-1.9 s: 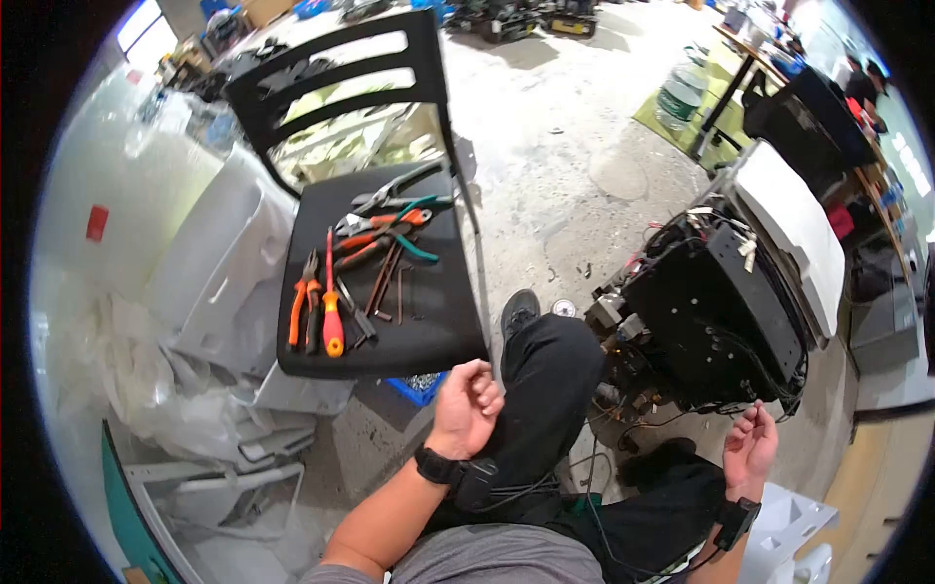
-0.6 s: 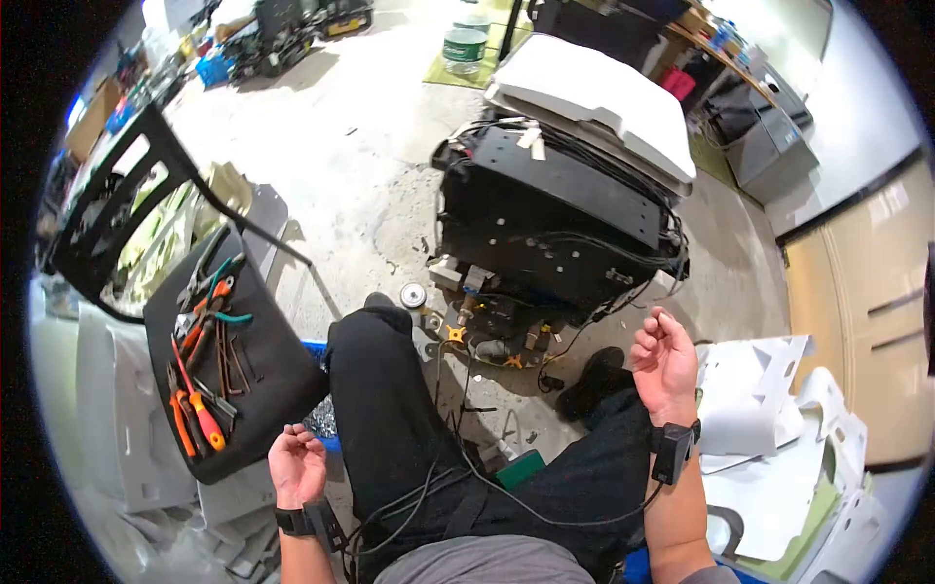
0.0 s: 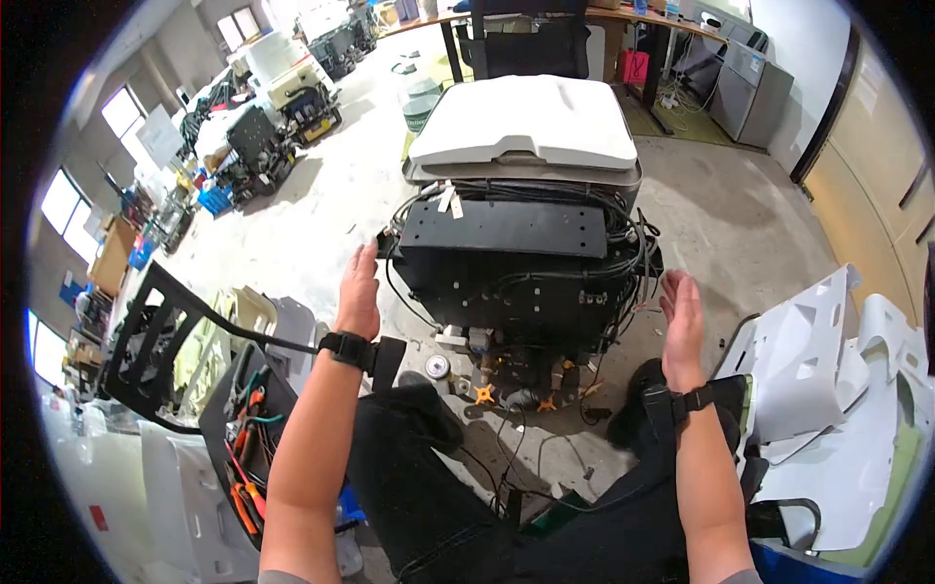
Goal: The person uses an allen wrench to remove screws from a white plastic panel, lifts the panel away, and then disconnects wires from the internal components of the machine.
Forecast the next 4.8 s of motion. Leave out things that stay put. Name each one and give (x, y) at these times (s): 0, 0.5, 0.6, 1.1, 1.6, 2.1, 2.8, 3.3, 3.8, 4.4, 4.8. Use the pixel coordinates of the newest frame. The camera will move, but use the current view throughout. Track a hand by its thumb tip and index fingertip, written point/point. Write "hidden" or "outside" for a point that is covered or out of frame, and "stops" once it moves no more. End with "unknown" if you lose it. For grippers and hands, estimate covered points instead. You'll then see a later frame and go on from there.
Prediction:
black machine with white lid: (514, 238) (512, 239) (511, 237) (512, 240) (512, 242) (509, 246) (520, 268) (516, 281) stops
left hand: (369, 244)/(368, 245) (390, 244)/(396, 247) (391, 241)/(396, 247) (387, 261)/(393, 264) (395, 281)/(403, 285) (396, 289)/(402, 295) (398, 322)/(405, 335) (406, 351)/(414, 358) (391, 392)/(412, 382) (426, 409)/(438, 401) (423, 403)/(436, 408)
right hand: (692, 282)/(679, 272) (667, 258)/(652, 254) (661, 259)/(649, 254) (666, 252)/(652, 246) (663, 229)/(649, 226) (657, 218)/(642, 217) (678, 248)/(660, 247) (682, 258)/(666, 255) (704, 280)/(682, 281) (690, 300)/(674, 304) (691, 292)/(684, 280)

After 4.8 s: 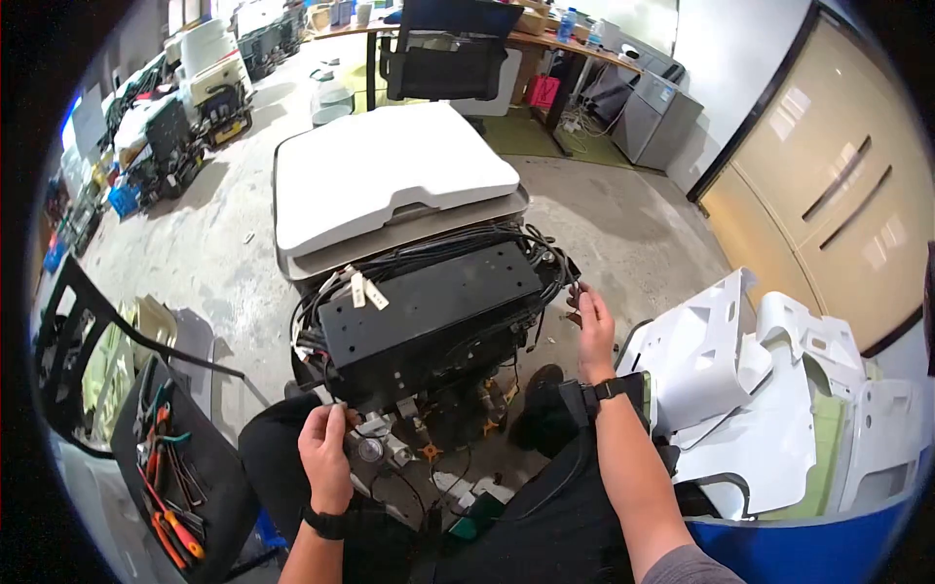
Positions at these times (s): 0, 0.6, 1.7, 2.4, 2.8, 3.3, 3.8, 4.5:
black machine with white lid: (419, 289) (419, 289) (415, 292) (419, 278) (421, 266) stops
left hand: (336, 409)/(348, 414) (342, 402)/(360, 404) (303, 363)/(315, 369) (294, 327)/(310, 330) (350, 382)/(353, 376) (414, 399)/(417, 395) stops
right hand: (586, 295)/(579, 286) (580, 293)/(577, 287) (575, 270)/(562, 266) (578, 282)/(564, 278) (590, 300)/(576, 301) (520, 337)/(516, 330) (521, 314)/(514, 322) (531, 318)/(517, 329)

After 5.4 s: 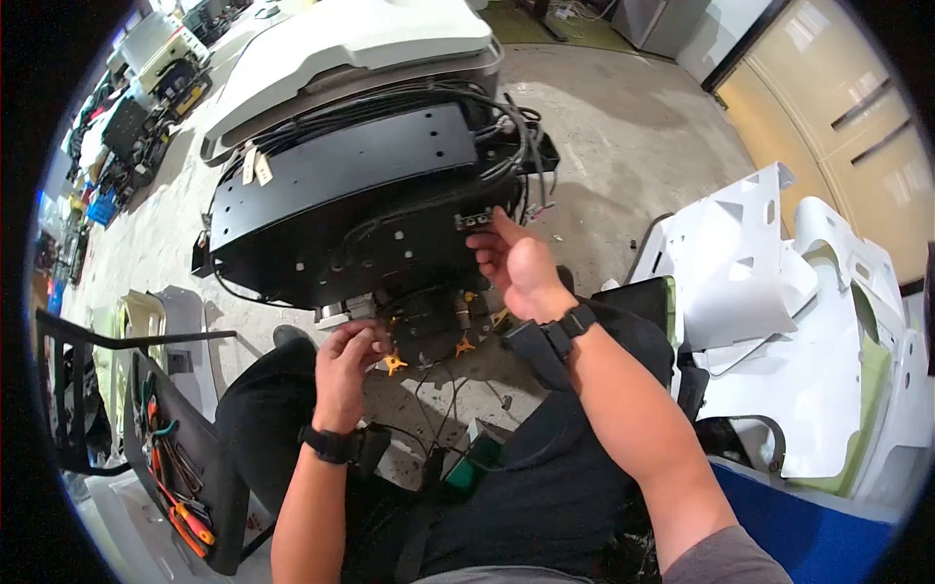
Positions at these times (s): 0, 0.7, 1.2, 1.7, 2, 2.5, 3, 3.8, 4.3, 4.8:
thin dark allen wrench: hidden hidden hidden (167, 463) (167, 463) (167, 463) (175, 465) (189, 455) hidden hidden
left hand: (366, 332)/(374, 326) (168, 390)/(176, 340) (135, 485)/(135, 469) (176, 485)/(175, 479) (191, 466)/(187, 461) (196, 463)/(186, 458) (195, 461)/(186, 459) (193, 453)/(194, 448) (186, 496)/(185, 485) (194, 468)/(195, 459)
right hand: (503, 208)/(482, 229) (476, 249)/(469, 264) (451, 272)/(441, 275) (452, 274)/(449, 279) (450, 278)/(448, 282) (449, 279)/(447, 284) (451, 279)/(449, 285) (443, 285)/(441, 292) (434, 327)/(437, 337) (413, 354)/(420, 362)

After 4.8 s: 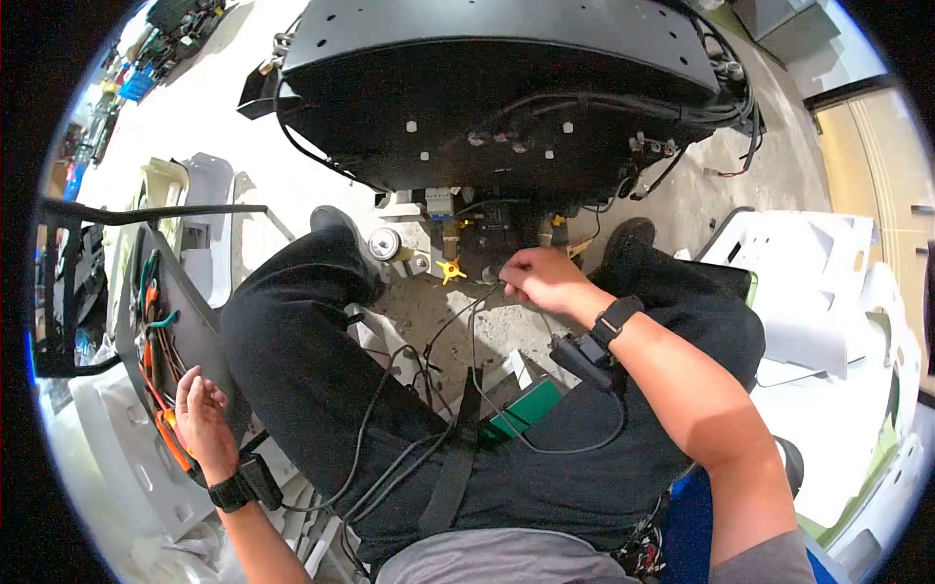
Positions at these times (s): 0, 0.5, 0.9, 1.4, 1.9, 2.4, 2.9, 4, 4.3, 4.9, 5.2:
thin dark allen wrench: hidden hidden (350, 365) (350, 365) (350, 365) hidden hidden hidden hidden (326, 417) (284, 427)
left hand: (193, 380)/(196, 366) (217, 404)/(222, 392) (312, 395)/(318, 395) (300, 400)/(304, 397) (324, 374)/(331, 373) (384, 359)/(389, 358) (401, 358)/(406, 360) (406, 386)/(412, 390) (399, 391)/(405, 395) (324, 408)/(327, 411) (284, 415)/(286, 415)
right hand: (506, 273)/(508, 284) (467, 295)/(473, 304) (476, 290)/(479, 296) (422, 397)/(396, 386) (363, 458)/(343, 448) (376, 440)/(366, 431) (391, 388)/(391, 375) (420, 397)/(421, 384) (424, 404)/(426, 392) (465, 460)/(462, 454) (480, 474)/(473, 470)

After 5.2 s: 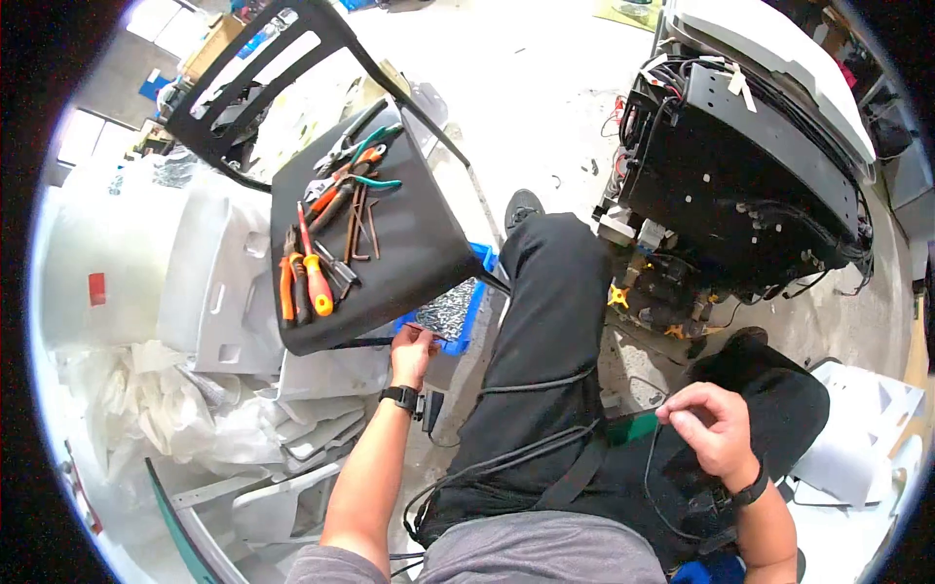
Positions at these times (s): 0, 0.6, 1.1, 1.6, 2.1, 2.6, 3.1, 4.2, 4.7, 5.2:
thin dark allen wrench: (434, 337) (395, 292) (674, 141) (693, 194) (726, 270) (743, 308) (767, 288) (774, 289) stops
left hand: (429, 330)/(429, 332) (390, 304)/(398, 308) (711, 147)/(728, 152) (726, 210)/(728, 215) (750, 286)/(745, 291) (763, 297)/(758, 302) (788, 289)/(785, 292) (794, 284)/(790, 290) stops
right hand: (675, 415)/(669, 412) (666, 431)/(659, 425) (690, 398)/(684, 368) (678, 363)/(660, 374) (755, 317)/(736, 327) (759, 321)/(744, 323) (784, 322)/(769, 321) (788, 317)/(772, 315) (801, 314)/(786, 316) (794, 315)/(788, 309)

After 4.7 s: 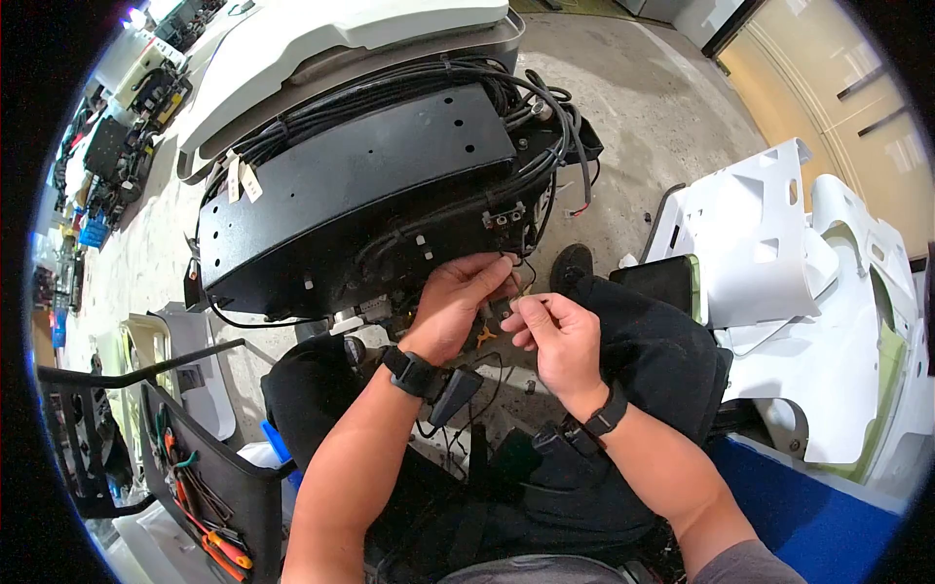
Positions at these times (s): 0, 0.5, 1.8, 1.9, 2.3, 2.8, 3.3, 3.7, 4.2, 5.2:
right hand: (525, 301)/(514, 312) (514, 313)/(510, 303) (522, 302)/(500, 312) (521, 305)/(502, 312) (519, 303)/(513, 309) (524, 300)/(507, 311) (527, 297)/(513, 309) (536, 290)/(520, 300) (516, 303)/(498, 316) (509, 310)/(501, 315)

